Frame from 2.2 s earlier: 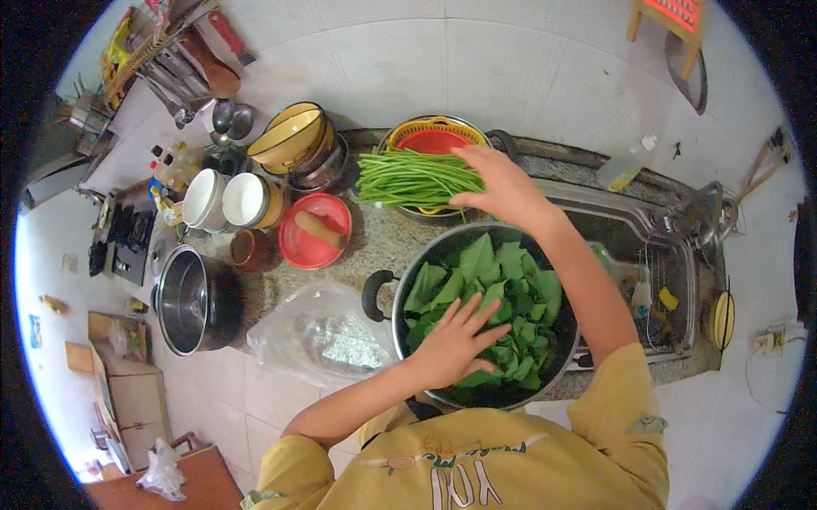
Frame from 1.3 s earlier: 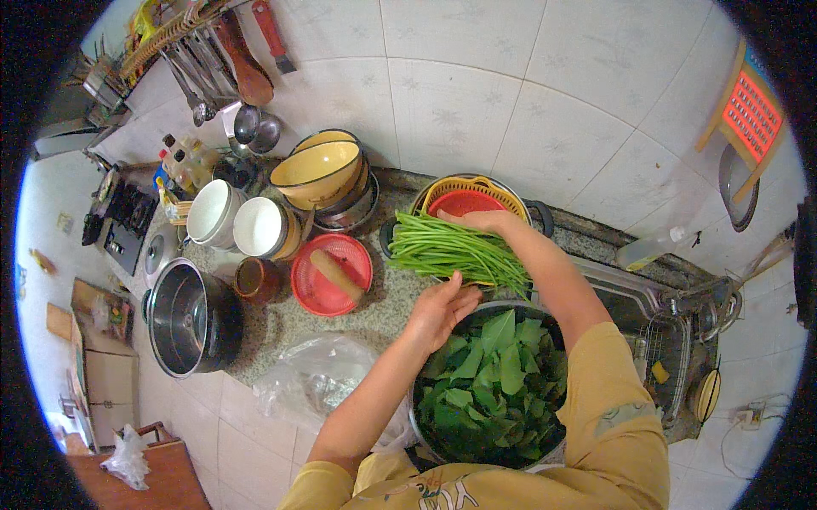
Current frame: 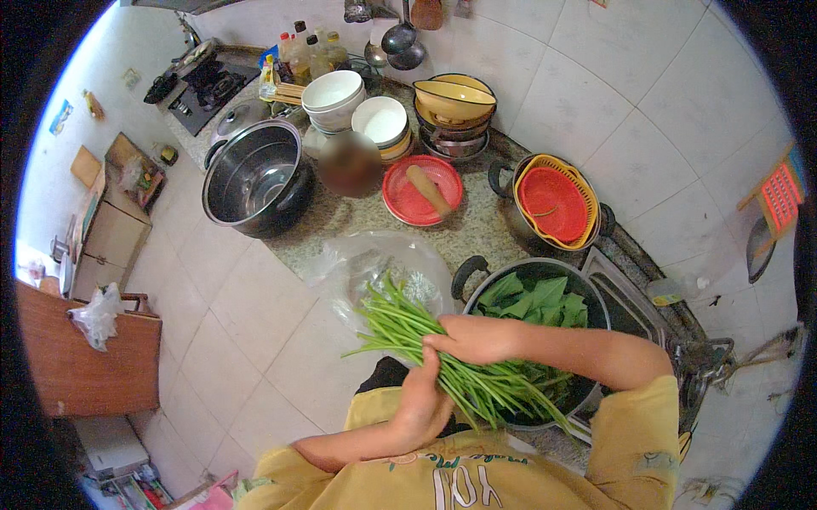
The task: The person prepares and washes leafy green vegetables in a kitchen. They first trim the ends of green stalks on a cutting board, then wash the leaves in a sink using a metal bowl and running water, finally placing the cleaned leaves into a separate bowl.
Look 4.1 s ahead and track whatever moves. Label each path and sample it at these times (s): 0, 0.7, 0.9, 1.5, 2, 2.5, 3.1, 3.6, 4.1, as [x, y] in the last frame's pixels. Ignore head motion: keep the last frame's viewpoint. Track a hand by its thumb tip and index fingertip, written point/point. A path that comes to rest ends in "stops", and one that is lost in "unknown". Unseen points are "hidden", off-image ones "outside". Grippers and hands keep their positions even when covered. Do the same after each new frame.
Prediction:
bunch of green stalks: [453, 361] [393, 275] [392, 277] [391, 272] [396, 265] [372, 252] [362, 277] [365, 274] [376, 288]
clear plastic bag: [380, 274] [380, 274] [380, 274] [385, 283] [398, 278] [369, 264] [351, 273] [365, 279] [379, 289]
left hand: [427, 343]/[456, 336] [389, 264]/[391, 268] [395, 268]/[389, 274] [397, 260]/[372, 269] [387, 254]/[375, 249] [331, 238]/[311, 213] [298, 230]/[273, 189] [320, 290]/[310, 250] [369, 281]/[390, 264]
right hand: [428, 337]/[438, 333] [411, 276]/[428, 282] [405, 304]/[430, 317] [421, 370]/[414, 348] [448, 331]/[429, 320] [464, 320]/[452, 313] [466, 343]/[451, 335] [476, 356]/[478, 346] [484, 336]/[463, 316]

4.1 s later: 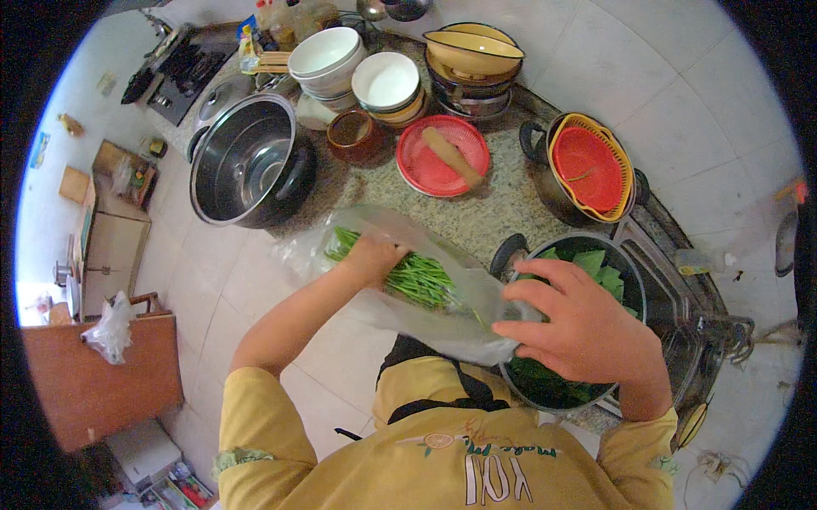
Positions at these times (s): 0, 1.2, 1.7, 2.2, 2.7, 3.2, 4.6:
bunch of green stalks: [398, 270] [396, 259] [368, 252] [378, 241] [375, 238] [373, 259] [338, 270]
clear plastic bag: [408, 287] [402, 289] [378, 277] [383, 255] [371, 248] [349, 258] [352, 264]
left hand: [389, 263]/[412, 243] [389, 252]/[412, 233] [330, 243]/[344, 229] [313, 237]/[354, 179] [289, 250]/[319, 194] [280, 276]/[301, 211] [246, 331]/[219, 292]
right hand: [537, 344]/[516, 326] [521, 201]/[515, 181] [389, 277]/[390, 271] [382, 247]/[402, 214] [391, 261]/[392, 233] [430, 315]/[469, 297] [532, 247]/[499, 183]

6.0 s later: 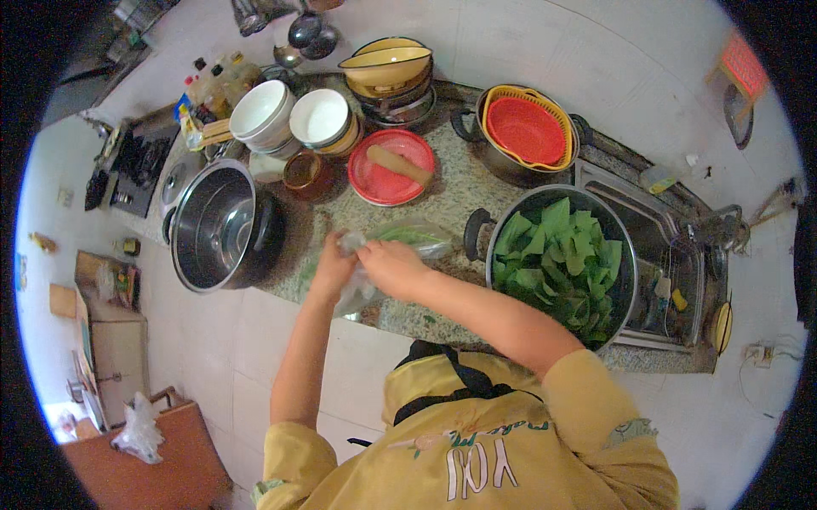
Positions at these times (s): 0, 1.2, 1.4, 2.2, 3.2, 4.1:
bunch of green stalks: [402, 238] [389, 263] [389, 263] [389, 263] hidden hidden
left hand: [357, 251]/[335, 226] [372, 273]/[375, 220] [466, 305]/[483, 270] [590, 437]/[599, 433] [655, 308]/[659, 301] [637, 292]/[643, 288]
right hand: [370, 279]/[366, 256] [443, 323]/[445, 317] [581, 317]/[584, 307] [568, 380]/[566, 372] [656, 295]/[658, 290] [687, 333]/[687, 329]

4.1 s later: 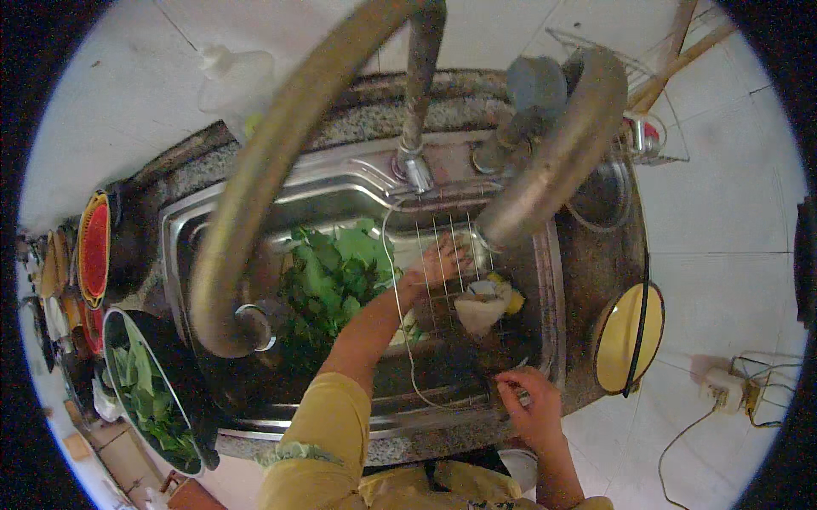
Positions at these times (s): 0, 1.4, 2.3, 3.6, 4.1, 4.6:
pile of discarded green leaves: [338, 280] [328, 278] [327, 287] [316, 316] [334, 301] [312, 297]
left hand: [453, 276]/[467, 264] [334, 269]/[320, 271] [297, 262]/[302, 243] [284, 333]/[277, 314] [348, 313]/[327, 296] [321, 306]/[309, 299]
right hand: [505, 386]/[503, 378] [340, 286]/[341, 282] [387, 322]/[402, 316] [362, 275]/[367, 259] [351, 304]/[348, 301] [336, 309]/[332, 302]

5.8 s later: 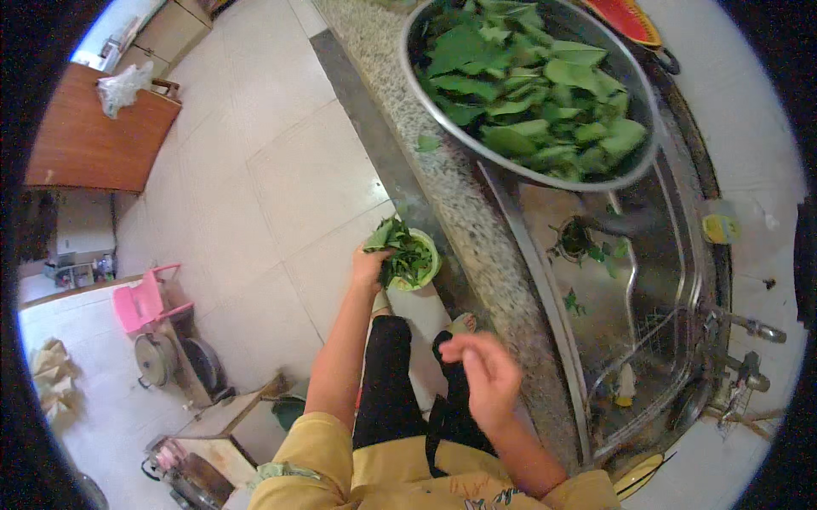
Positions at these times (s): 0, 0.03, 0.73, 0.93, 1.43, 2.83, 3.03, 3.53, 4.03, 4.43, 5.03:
small green lined waste bin: [411, 259] [411, 259] [411, 259] [412, 259] [376, 288] [354, 296] [350, 294] [337, 301] [346, 301] [351, 302] [356, 314]
pile of discarded green leaves: [389, 240] [391, 240] [413, 263] [410, 258] [389, 282] [361, 289] [357, 287] [343, 291] [350, 292] [355, 294] [355, 302]
small green leaf scraps: [581, 242] [581, 242] [581, 242] [581, 242] [581, 242] [581, 242] [563, 238] [572, 237] [557, 241] stops
left hand: [392, 252]/[388, 240] [394, 253]/[391, 242] [417, 267]/[422, 257] [417, 277]/[423, 254] [382, 295]/[394, 280] [304, 300]/[307, 288] [299, 303]/[303, 290] [288, 305]/[293, 295] [303, 302]/[308, 288] [306, 311]/[312, 298] [307, 320]/[310, 305]
right hand: [466, 345]/[456, 332] [457, 351]/[446, 340] [432, 298]/[437, 299] [431, 285]/[435, 281] [416, 320]/[420, 310] [517, 260]/[529, 247] [535, 237]/[543, 222] [545, 239]/[542, 232] [572, 250]/[575, 247] [603, 223]/[610, 221] [587, 246]/[590, 239]

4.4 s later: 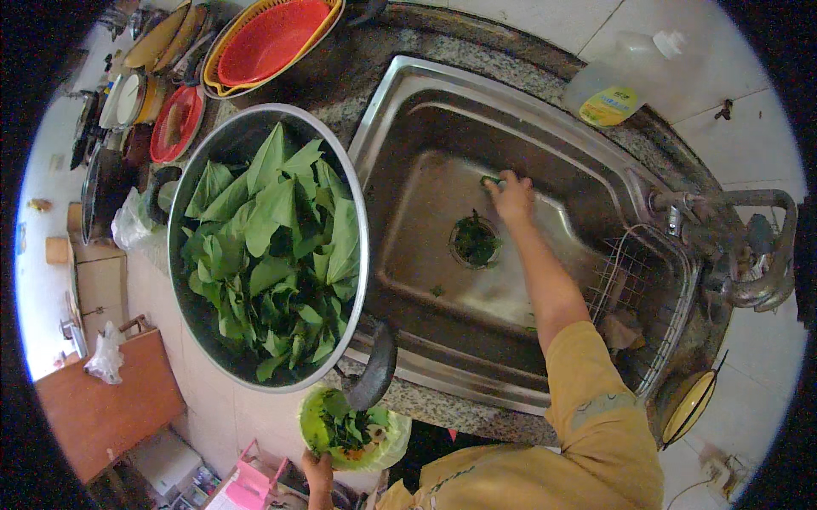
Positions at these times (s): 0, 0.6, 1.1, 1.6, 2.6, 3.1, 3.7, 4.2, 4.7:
small green lined waste bin: [352, 426] [367, 425] [370, 414] [369, 418] [363, 421] [363, 422] [372, 417] [380, 419] [375, 423]
pile of discarded green leaves: [350, 419] [359, 418] [365, 408] [366, 410] [361, 414] [359, 415] [367, 411] stops
left hand: [327, 455]/[325, 443] [337, 453]/[332, 443] [341, 446]/[339, 437] [343, 445]/[339, 435] [341, 453]/[337, 443] [341, 454]/[333, 443] [345, 450]/[340, 439] [357, 457]/[351, 444] [353, 457]/[348, 444]
right hand: [502, 188]/[507, 178] [504, 223]/[502, 212] [540, 301]/[567, 300] [509, 301]/[526, 299] [445, 282]/[443, 268] [483, 225]/[486, 211] [452, 260]/[450, 242] [479, 247]/[483, 227] [476, 241]/[480, 226]

